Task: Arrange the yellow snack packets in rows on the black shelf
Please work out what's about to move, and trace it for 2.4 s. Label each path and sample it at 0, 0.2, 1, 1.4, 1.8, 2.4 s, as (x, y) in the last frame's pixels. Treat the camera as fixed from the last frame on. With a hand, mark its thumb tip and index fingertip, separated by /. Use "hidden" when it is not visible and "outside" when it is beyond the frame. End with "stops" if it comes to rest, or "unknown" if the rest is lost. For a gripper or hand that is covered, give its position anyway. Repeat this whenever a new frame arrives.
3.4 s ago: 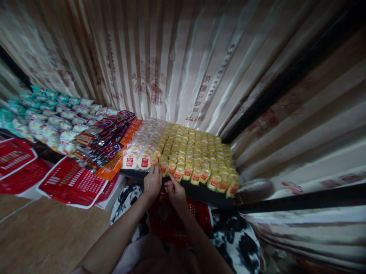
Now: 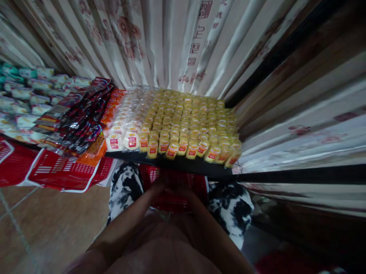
yellow snack packet with red label: hidden hidden (173, 179) (180, 161) (182, 154) (181, 152)

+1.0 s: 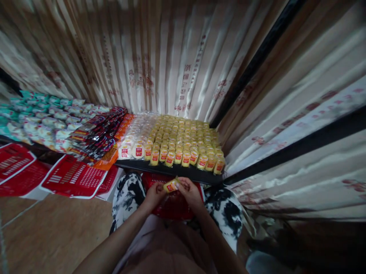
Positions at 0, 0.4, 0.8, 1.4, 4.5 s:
yellow snack packet with red label: (171, 186) (177, 170) (179, 163) stops
left hand: (166, 191)/(165, 187) (172, 177)/(174, 171) (175, 176)/(178, 168) (174, 175)/(178, 166) (172, 193)/(171, 190)
right hand: (176, 184)/(177, 181) (181, 166)/(182, 164) (180, 158)/(179, 155) (182, 165)/(182, 157) (177, 191)/(177, 185)

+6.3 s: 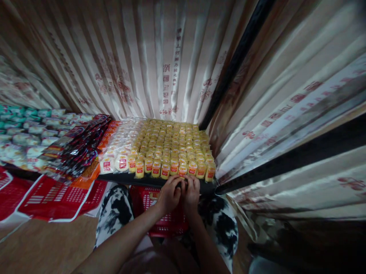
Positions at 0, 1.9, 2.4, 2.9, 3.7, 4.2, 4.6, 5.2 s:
yellow snack packet with red label: hidden hidden hidden (180, 195) (174, 178) (174, 174) stops

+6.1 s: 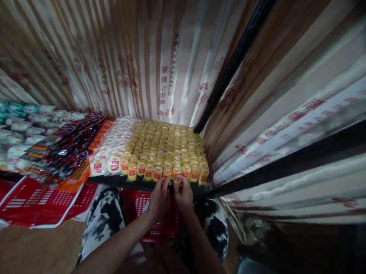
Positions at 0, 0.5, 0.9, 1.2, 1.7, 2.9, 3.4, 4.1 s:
left hand: (166, 190)/(169, 177) (160, 197)/(166, 184) (132, 186)/(129, 175) (132, 179)/(130, 170) (130, 173)/(131, 170) (149, 185)/(153, 176) (150, 183)/(152, 174) (150, 182)/(152, 173)
right hand: (176, 180)/(176, 178) (178, 183)/(177, 178) (176, 182)/(178, 176) (175, 181)/(178, 177) (174, 182)/(176, 178) (159, 187)/(157, 176) (160, 184)/(158, 173) (160, 183)/(158, 172)

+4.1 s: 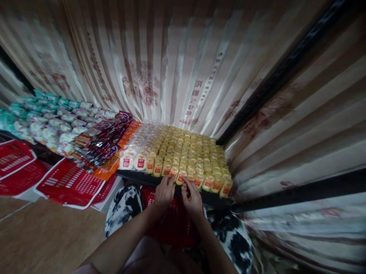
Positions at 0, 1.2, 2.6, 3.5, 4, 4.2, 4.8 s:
left hand: (173, 185)/(176, 177) (177, 189)/(182, 181) (177, 190)/(182, 181) (162, 172)/(153, 161) (163, 173)/(155, 161) (163, 172)/(154, 161) (180, 190)/(186, 180)
right hand: (184, 187)/(182, 177) (191, 189)/(189, 182) (192, 192)/(190, 182) (188, 184)/(197, 174) (188, 183)/(195, 173) stops

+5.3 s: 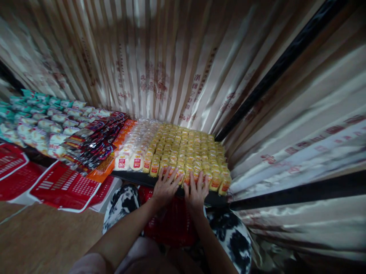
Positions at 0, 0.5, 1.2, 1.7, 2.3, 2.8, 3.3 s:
left hand: (178, 186)/(183, 175) (178, 187)/(184, 178) (178, 188)/(185, 179) (178, 188)/(185, 179) (177, 195)/(185, 187) (176, 202)/(184, 190) (168, 208)/(175, 196)
right hand: (185, 184)/(191, 173) (185, 184)/(192, 173) (187, 188)/(196, 177) (189, 189)/(197, 179) (189, 195)/(196, 183) (186, 196)/(194, 184) (183, 196)/(191, 185)

